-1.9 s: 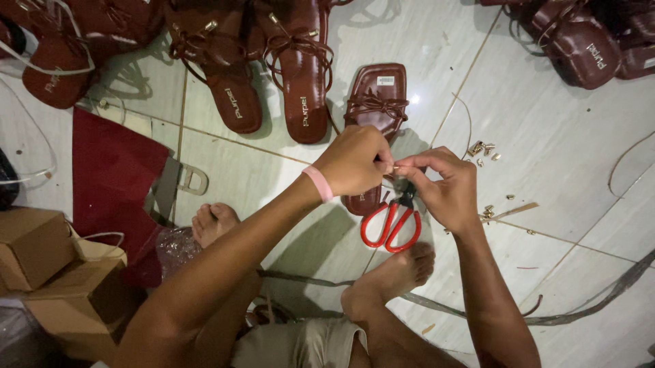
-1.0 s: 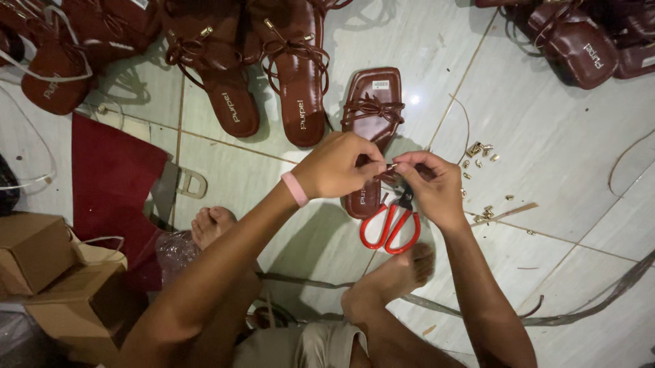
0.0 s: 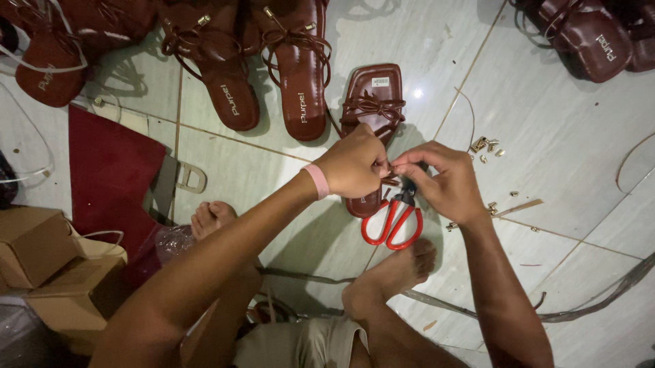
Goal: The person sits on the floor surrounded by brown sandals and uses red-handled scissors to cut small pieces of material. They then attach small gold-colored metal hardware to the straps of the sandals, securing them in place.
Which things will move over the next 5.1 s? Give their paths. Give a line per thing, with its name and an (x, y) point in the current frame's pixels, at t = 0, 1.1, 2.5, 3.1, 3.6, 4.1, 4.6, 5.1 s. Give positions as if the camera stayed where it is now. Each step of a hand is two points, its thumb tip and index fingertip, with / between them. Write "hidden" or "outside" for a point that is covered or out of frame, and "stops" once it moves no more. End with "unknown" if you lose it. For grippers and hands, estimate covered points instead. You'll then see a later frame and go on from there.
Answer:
left hand: (381, 173)/(379, 173) (369, 177)/(369, 183) (383, 170)/(386, 163) (383, 171)/(383, 164) (376, 181)/(378, 163) (378, 180)/(379, 164) (380, 177)/(382, 158) (251, 185)/(252, 156)
right hand: (402, 168)/(401, 162) (397, 178)/(394, 167) (400, 167)/(398, 162) (401, 171)/(399, 166) (399, 169)/(396, 155) (398, 167)/(398, 160) (402, 164)/(401, 153) (460, 181)/(477, 170)

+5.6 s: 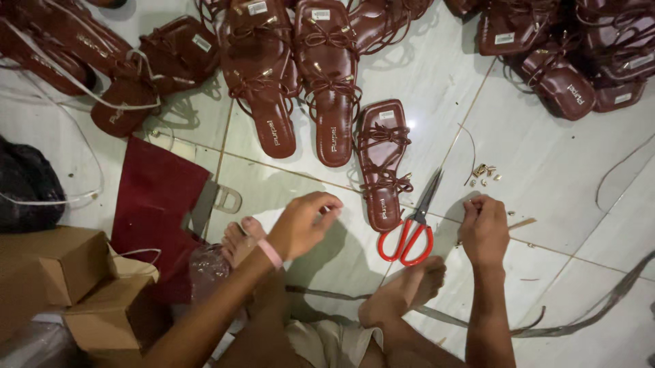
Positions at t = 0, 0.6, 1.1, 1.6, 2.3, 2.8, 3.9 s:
red-handled scissors: (417, 219) (417, 219) (419, 226) (430, 236) (438, 254) (437, 251) (437, 248)
left hand: (338, 212)/(339, 206) (379, 196)/(376, 178) (409, 192)/(398, 190) (410, 191)/(400, 188) (400, 197)/(402, 187) (397, 199)/(401, 188) (398, 203)/(403, 191)
right hand: (469, 203)/(476, 201) (465, 210)/(479, 206) (399, 249)/(428, 235) (413, 254)/(423, 240) (469, 270)/(412, 282) (473, 269)/(414, 276) (459, 268)/(415, 274)

